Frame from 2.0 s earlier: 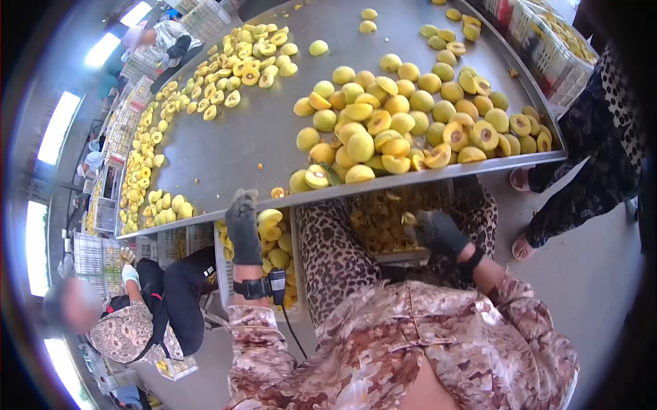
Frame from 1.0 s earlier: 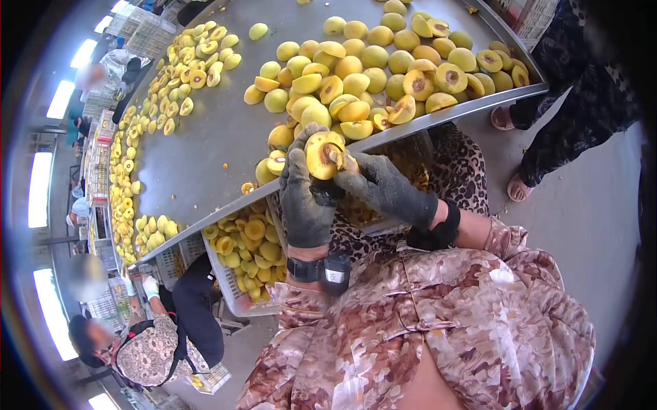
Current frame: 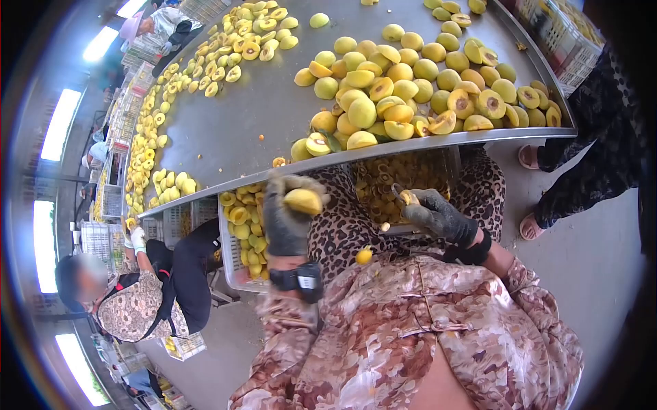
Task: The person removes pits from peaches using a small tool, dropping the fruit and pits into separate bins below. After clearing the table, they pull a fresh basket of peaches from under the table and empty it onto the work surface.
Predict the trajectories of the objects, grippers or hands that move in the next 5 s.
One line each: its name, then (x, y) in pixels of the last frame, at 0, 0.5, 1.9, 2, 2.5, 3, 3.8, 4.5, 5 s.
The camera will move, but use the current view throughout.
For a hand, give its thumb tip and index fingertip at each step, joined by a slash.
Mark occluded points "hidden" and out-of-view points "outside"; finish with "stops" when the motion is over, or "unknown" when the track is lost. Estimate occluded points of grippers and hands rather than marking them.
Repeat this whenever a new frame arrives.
small pitting tool: (406, 197) (407, 197) (410, 184) (410, 192) (420, 202) (408, 194) (346, 178) (368, 151) (316, 183)
yellow peach half: (323, 123) (330, 118) (409, 171) (408, 180) (427, 187) hidden hidden hidden hidden
yellow peach half: (317, 145) (317, 145) (317, 145) (317, 145) (317, 145) (317, 145) (319, 178) (293, 185) (296, 186)
left hand: (279, 177)/(308, 184) (329, 118)/(327, 103) (373, 125)/(411, 153) (379, 131)/(411, 161) (399, 130)/(437, 170) (268, 180)/(257, 166) (306, 178)/(318, 153) (295, 191)/(304, 174) (282, 182)/(299, 170)
right hand: (400, 214)/(402, 217) (405, 209)/(414, 208) (405, 203)/(392, 191) (410, 208)/(389, 192) (422, 216)/(396, 202) (407, 206)/(418, 201) (337, 186)/(334, 188) (368, 169)/(371, 154) (320, 197)/(316, 182)

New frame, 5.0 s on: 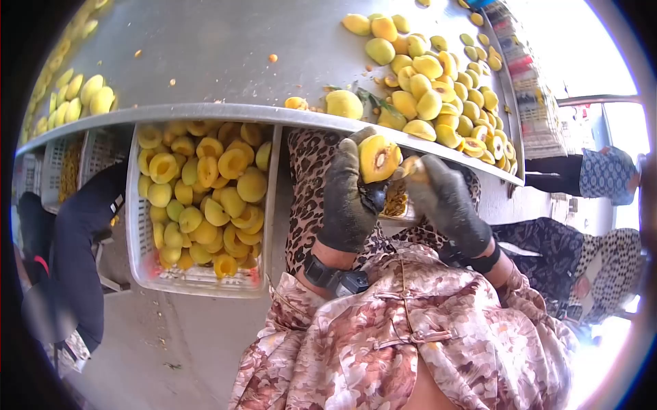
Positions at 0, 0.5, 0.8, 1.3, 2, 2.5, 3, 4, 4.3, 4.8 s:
small pitting tool: (410, 166) (415, 180) (456, 186) (498, 195) (517, 214) (509, 223) (461, 196) (483, 172) (470, 204) (472, 212)
yellow peach half: (378, 158) (396, 172) (452, 175) (498, 176) (520, 197) (477, 187) hidden hidden hidden hidden
yellow peach half: (344, 105) (344, 105) (344, 105) (344, 105) (344, 105) (344, 105) (380, 127) (458, 186) (474, 194) (483, 196)
left hand: (344, 142)/(377, 135) (364, 160)/(395, 142) (453, 170)/(456, 150) (516, 162)/(505, 159) (543, 174)/(529, 186) (495, 153)/(497, 176) (358, 101)/(347, 85) (469, 154)/(465, 173) (486, 162)/(480, 176) (492, 162)/(485, 176)
right hand: (408, 186)/(409, 165) (408, 197)/(407, 193) (451, 202)/(446, 189) (498, 205)/(491, 194) (517, 222)/(506, 238) (514, 245)/(494, 222) (462, 207)/(453, 215) (475, 181)/(479, 177) (469, 219)/(466, 214) (472, 229)/(460, 220)

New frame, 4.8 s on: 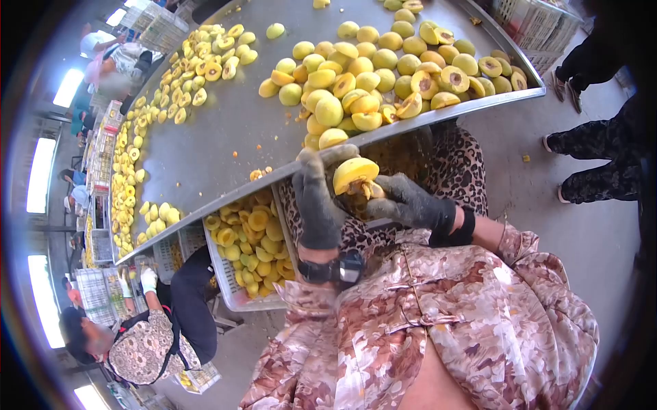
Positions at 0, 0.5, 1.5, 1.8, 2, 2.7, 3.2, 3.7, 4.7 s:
small pitting tool: (372, 190) (381, 71) outside outside (370, 23) (325, 17) (347, 48) (397, 51) (390, 137)
yellow peach half: (354, 174) (401, 184) hidden hidden hidden hidden hidden hidden hidden
yellow peach half: hidden hidden hidden hidden hidden hidden hidden (319, 66) (378, 125)
pile of peach halves: (380, 77) (380, 77) (374, 91) (379, 94) (379, 93) (342, 102) (357, 98) (376, 84) (376, 84)
left hand: (302, 154)/(347, 153) (363, 136)/(402, 169) (291, 53)/(288, 46) (322, 35)/(326, 27) (320, 45)/(328, 42) (285, 69)/(281, 54) (302, 86)/(299, 86) (319, 76)/(312, 62) (352, 119)/(368, 106)
right hand: (368, 210)/(365, 203) (375, 217)/(361, 180) outside (386, 10)/(382, 4) (377, 30)/(376, 27) (333, 23)/(331, 17) (356, 54)/(358, 47) (391, 58)/(393, 71) (390, 150)/(389, 142)

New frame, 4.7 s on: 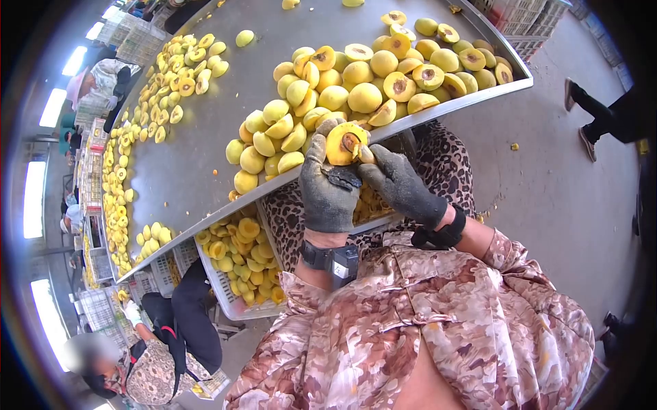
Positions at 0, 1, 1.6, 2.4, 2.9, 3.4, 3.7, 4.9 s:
small pitting tool: (361, 153) (328, 212) (322, 187) (327, 197) (338, 191) (335, 205) (338, 204) (321, 193)
yellow peach half: (346, 143) (252, 235) hidden hidden hidden hidden hidden hidden
yellow peach half: hidden hidden (240, 150) (317, 178) (319, 185) (251, 216) hidden hidden
yellow peach half: (253, 159) (253, 159) (253, 159) (253, 159) (253, 159) (253, 159) (251, 160) (303, 195)
left hand: (317, 141)/(335, 123) (215, 227)/(237, 229) (241, 153)/(241, 138) (282, 180)/(310, 157) (282, 180)/(313, 165) (217, 212)/(238, 201) (252, 174)/(244, 156) (260, 184)/(300, 170)
right hand: (361, 168)/(361, 157) (343, 220)/(345, 239) (325, 204)/(327, 205) (327, 206)/(329, 192) (336, 211)/(332, 196) (347, 220)/(355, 230) (338, 213)/(346, 210) (321, 210)/(324, 200)

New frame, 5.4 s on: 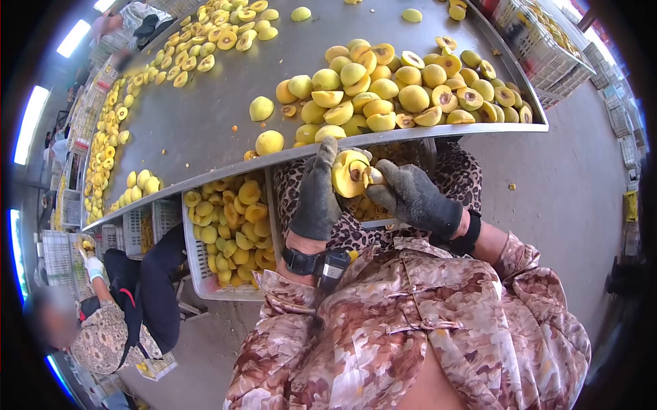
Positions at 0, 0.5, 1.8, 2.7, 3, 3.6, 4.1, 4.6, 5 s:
small pitting tool: (371, 175) (375, 181) (380, 176) (385, 207) (387, 190) (350, 162) (406, 140) (395, 173) (394, 172)
yellow peach half: (350, 173) (357, 181) (367, 161) (271, 198) hidden hidden hidden hidden hidden
yellow-green peach half: (261, 108) (261, 108) (261, 108) (261, 108) (261, 107) (330, 152) (376, 153) (371, 157) (368, 156)
left hand: (324, 139)/(361, 148) (328, 155)/(357, 158) (324, 115)/(372, 136) (226, 187)/(263, 180) (255, 109)/(245, 96) (305, 148)/(323, 122) (360, 139)/(378, 122) (356, 143)/(382, 138) (372, 154)/(378, 138)
right hand: (369, 190)/(378, 183) (376, 198)/(381, 186) (372, 198)/(366, 190) (387, 234)/(368, 213) (384, 201)/(388, 210) (348, 176)/(348, 173) (391, 153)/(388, 145) (390, 187)/(381, 178) (388, 186)/(382, 181)

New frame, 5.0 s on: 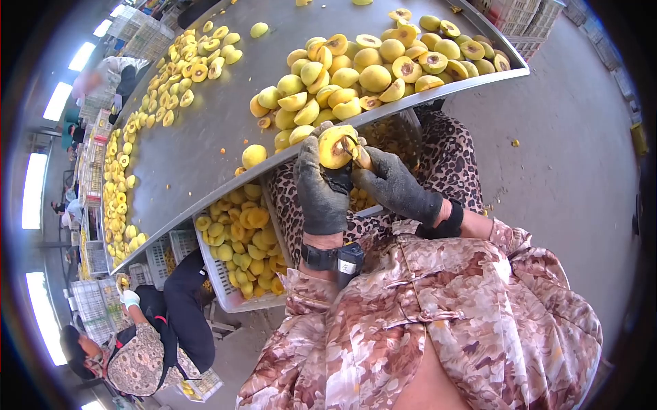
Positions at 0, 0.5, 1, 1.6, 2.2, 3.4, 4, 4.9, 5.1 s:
small pitting tool: (359, 155) (352, 169) (349, 180) (351, 201) (357, 166) (341, 171) (350, 184) (365, 201) (369, 201)
yellow-green peach half: (338, 147) (332, 161) (333, 166) (345, 184) hidden hidden hidden hidden hidden
yellow peach half: (254, 156) (254, 156) (254, 156) (254, 156) (256, 150) (321, 169) (322, 185) hidden hidden
left hand: (324, 143)/(333, 127) (320, 151)/(324, 133) (302, 145)/(323, 139) (309, 145)/(342, 161) (255, 152)/(245, 149) (292, 155)/(314, 147) (281, 158)/(319, 166) (259, 206)/(253, 188) (249, 213)/(244, 205)
right hand: (355, 170)/(351, 167) (348, 179)/(342, 173) (333, 211)/(336, 213) (330, 221)/(312, 204) (352, 187)/(357, 187) (346, 187)/(351, 184) (329, 199)/(319, 179) (359, 199)/(372, 195) (369, 203)/(373, 200)

